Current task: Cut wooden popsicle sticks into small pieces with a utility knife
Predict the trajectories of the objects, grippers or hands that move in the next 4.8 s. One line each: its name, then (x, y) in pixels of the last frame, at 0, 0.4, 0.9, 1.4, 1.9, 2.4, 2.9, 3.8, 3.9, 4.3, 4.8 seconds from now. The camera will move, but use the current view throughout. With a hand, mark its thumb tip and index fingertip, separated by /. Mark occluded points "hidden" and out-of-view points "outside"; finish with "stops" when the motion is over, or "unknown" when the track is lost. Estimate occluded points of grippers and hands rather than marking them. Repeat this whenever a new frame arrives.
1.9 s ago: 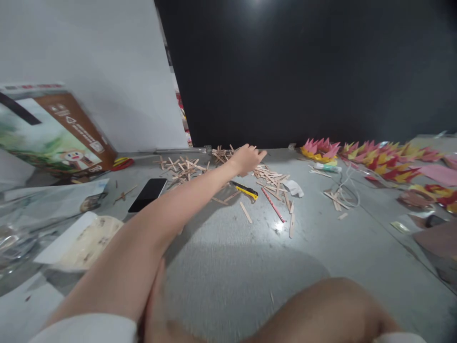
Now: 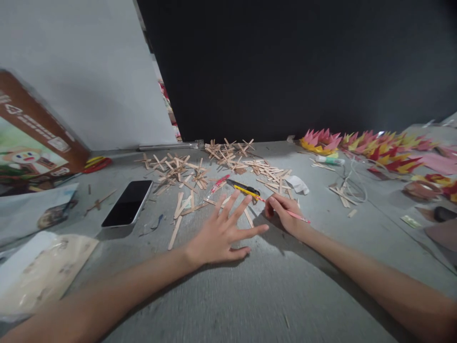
pink pencil: (291, 213) (288, 209) (283, 208) (283, 213) (283, 218) (278, 219) stops
left hand: (250, 250)/(269, 228) (242, 236)/(253, 225) (242, 236)/(255, 227) (240, 234)/(252, 229) (240, 234)/(252, 228) (239, 232)/(252, 229) (238, 230)/(254, 222) (236, 231)/(252, 229) (236, 231)/(251, 230) (236, 228)/(251, 225) (234, 229)/(249, 229)
right hand: (269, 198)/(269, 214) (273, 195)/(262, 194) (265, 201)/(256, 204) (260, 209)/(255, 213) (260, 215)/(255, 216) (257, 219)/(255, 221) stops

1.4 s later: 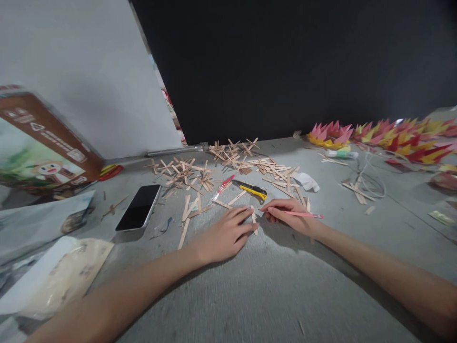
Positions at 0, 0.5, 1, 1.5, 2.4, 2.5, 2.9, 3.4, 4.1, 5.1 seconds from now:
right hand: (267, 209)/(262, 213) (267, 215)/(262, 216) (265, 219)/(263, 221) (265, 218)/(264, 222) stops

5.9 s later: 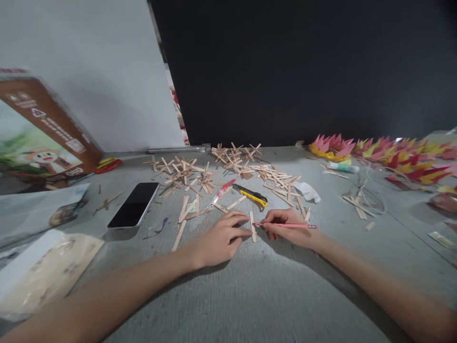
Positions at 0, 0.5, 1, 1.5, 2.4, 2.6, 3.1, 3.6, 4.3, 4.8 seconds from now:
left hand: (240, 235)/(255, 237) (238, 228)/(251, 226) (241, 234)/(255, 233) (241, 230)/(251, 231) (241, 230)/(251, 231) (241, 230)/(251, 231) (240, 230)/(251, 231) (240, 230)/(251, 231) (240, 229)/(253, 223) (241, 232)/(255, 222)

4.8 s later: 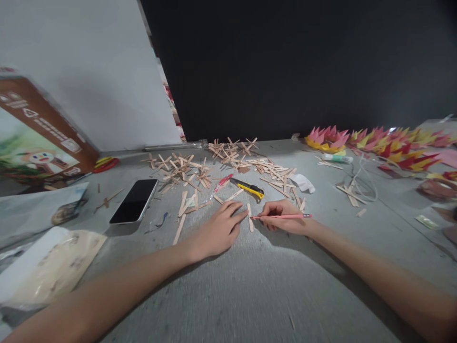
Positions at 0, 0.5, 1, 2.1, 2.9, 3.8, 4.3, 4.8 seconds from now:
pink pencil: (282, 216) (283, 217) (287, 215) (284, 221) (286, 218) (283, 215) (288, 204) (280, 208)
wooden popsicle stick: (251, 217) (251, 217) (248, 221) (250, 218) (251, 220) (257, 227) (256, 227) (254, 229)
left hand: (239, 223)/(252, 213) (240, 224)/(253, 213) (241, 227)/(251, 216) (242, 230)/(250, 224) (242, 231)/(250, 227) (237, 228)/(251, 231) (244, 238)/(250, 234) (253, 239)/(255, 216)
right hand: (258, 218)/(264, 223) (257, 218)/(264, 223) (264, 211)/(265, 215) (255, 221)/(261, 223) (257, 217)/(263, 221) (273, 199)/(267, 194) (267, 214)/(260, 210) (261, 219)/(254, 215)

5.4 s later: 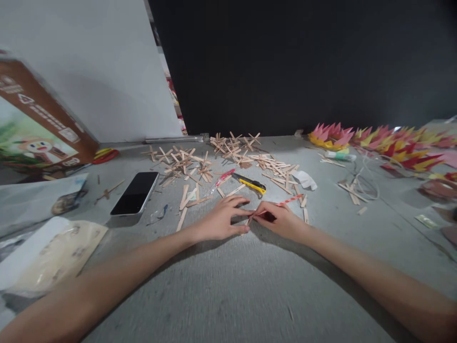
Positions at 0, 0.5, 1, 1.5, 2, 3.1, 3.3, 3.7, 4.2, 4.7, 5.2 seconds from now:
pink pencil: (278, 205) (276, 204) (276, 203) (275, 203) (277, 200) (289, 217) (285, 222) stops
wooden popsicle stick: (250, 220) (249, 221) (249, 220) (249, 221) (242, 224) (251, 220) stops
left hand: (251, 231)/(256, 215) (250, 230)/(257, 217) (250, 230)/(255, 218) (249, 230)/(254, 218) (246, 217)/(252, 211) (245, 220)/(247, 221) stops
right hand: (255, 218)/(257, 220) (255, 219)/(258, 223) (254, 221)/(258, 223) (255, 219)/(258, 220) (260, 210)/(265, 202) (262, 214)/(261, 215) (258, 222)/(258, 224) stops

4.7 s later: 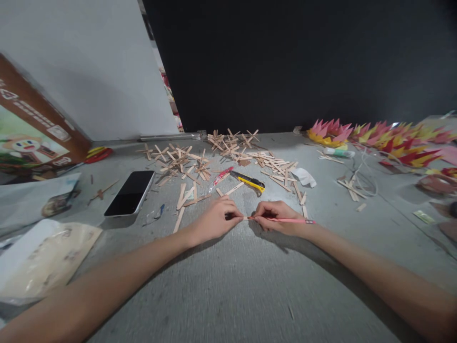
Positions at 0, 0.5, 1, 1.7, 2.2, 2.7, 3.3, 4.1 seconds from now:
pink pencil: (281, 220) (281, 219) (281, 220) (282, 220) (282, 220) (281, 220) (289, 212) (296, 211)
left hand: (246, 217)/(244, 222) (246, 218)/(244, 223) (245, 219)/(244, 223) (245, 218)/(243, 222) (245, 218)/(243, 223) (245, 218)/(243, 223) (244, 218)/(241, 221) (242, 236)/(253, 226)
right hand: (255, 220)/(257, 223) (254, 220)/(258, 222) (254, 220)/(258, 222) (254, 221)/(259, 223) (254, 221)/(259, 224) (254, 220)/(258, 222) (261, 201)/(261, 201) (264, 182)/(265, 181)

